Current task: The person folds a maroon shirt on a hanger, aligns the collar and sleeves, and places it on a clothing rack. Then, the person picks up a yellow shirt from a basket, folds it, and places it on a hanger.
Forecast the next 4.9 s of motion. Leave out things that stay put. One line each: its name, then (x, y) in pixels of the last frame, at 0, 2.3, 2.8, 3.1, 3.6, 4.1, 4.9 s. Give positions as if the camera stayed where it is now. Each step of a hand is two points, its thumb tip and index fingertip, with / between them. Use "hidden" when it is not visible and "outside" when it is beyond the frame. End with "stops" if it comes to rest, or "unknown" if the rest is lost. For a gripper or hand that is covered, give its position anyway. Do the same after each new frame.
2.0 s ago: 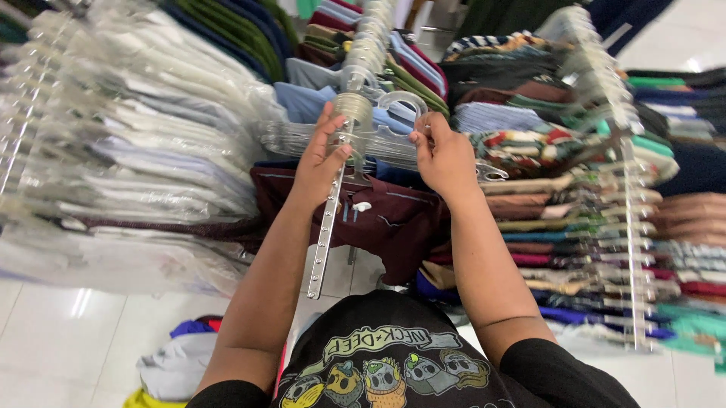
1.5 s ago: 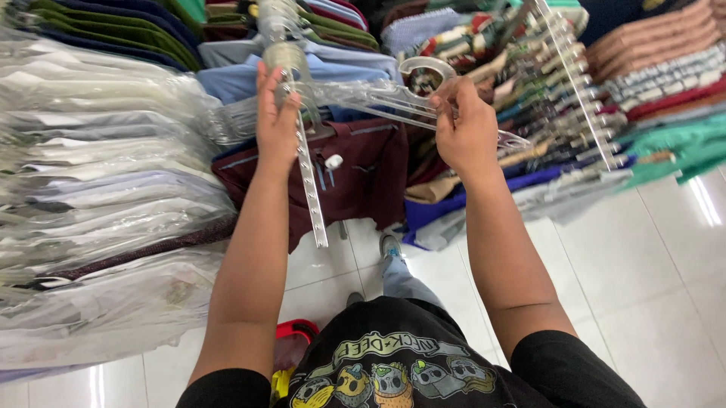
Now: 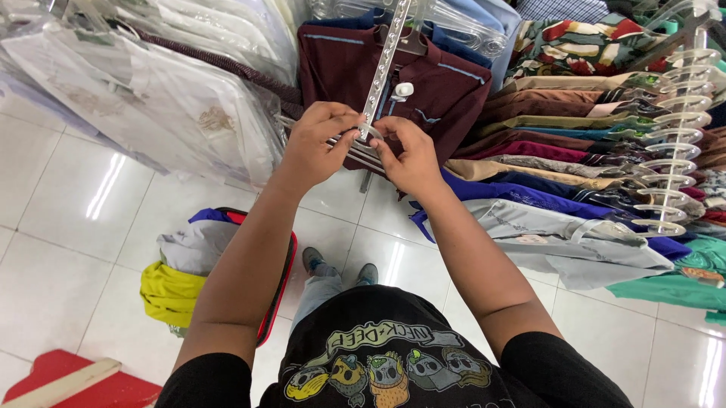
clear plastic hanger: (358, 153) hidden hidden hidden (328, 194) stops
yellow embroidered shirt: (172, 295) (184, 292) (169, 302) (130, 316) outside (65, 357) outside
left hand: (358, 130)/(363, 119) (152, 295)/(139, 306) (141, 300)/(148, 300) (76, 321)/(69, 312) outside (21, 220)/(40, 185) (51, 232)/(35, 224)

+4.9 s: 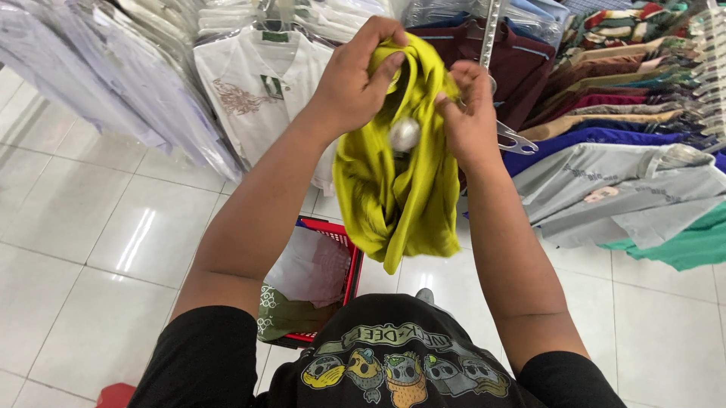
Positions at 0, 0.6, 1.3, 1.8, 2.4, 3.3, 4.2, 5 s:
yellow embroidered shirt: (397, 164) (477, 133) (560, 121) (536, 128) (468, 130) (424, 118) (439, 130) (436, 129)
left hand: (400, 56)/(402, 45) (440, 83)/(472, 65) (507, 40)/(513, 46) (491, 50)/(499, 55) (422, 42)/(416, 59) (391, 36)/(390, 41) (429, 73)/(431, 66) (421, 66)/(421, 68)
right hand: (440, 98)/(453, 70) (584, 77)/(595, 42) (655, 66)/(643, 53) (625, 106)/(627, 76) (567, 132)/(550, 91) (497, 102)/(523, 109) (501, 121)/(510, 123) (495, 144)/(489, 118)

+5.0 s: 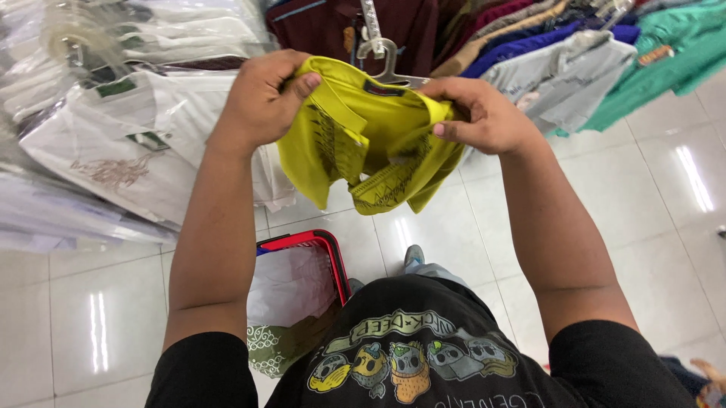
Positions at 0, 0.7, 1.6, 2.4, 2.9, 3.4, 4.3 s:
clear plastic hanger: (382, 78) (388, 71) (451, 50) (461, 47) (413, 85) (426, 84) (595, 39)
yellow embroidered shirt: (365, 136) (364, 147) (377, 145) (361, 135) (359, 127) (361, 143) (459, 108)
left hand: (318, 74)/(318, 74) (330, 95)/(340, 125) (315, 85)/(323, 100) (339, 39)/(308, 84) (378, 52)/(382, 64) (374, 93)/(358, 91) (392, 38)/(361, 76)
right hand: (433, 129)/(414, 100) (401, 89)/(399, 71) (428, 42)/(429, 46) (438, 56)/(442, 65) (398, 90)/(397, 87) (421, 88)/(420, 82) (525, 39)/(528, 36)

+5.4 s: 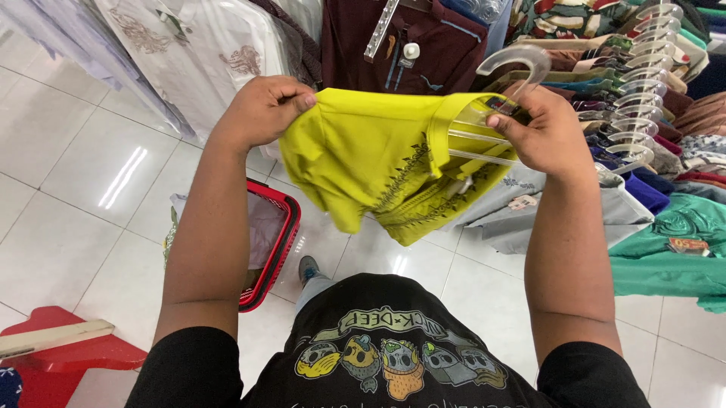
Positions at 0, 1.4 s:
clear plastic hanger: (481, 136) (227, 69)
yellow embroidered shirt: (391, 159) (199, 112)
left hand: (315, 96)/(320, 98) (203, 57)/(204, 62)
right hand: (489, 117)/(498, 113) (303, 53)/(296, 40)

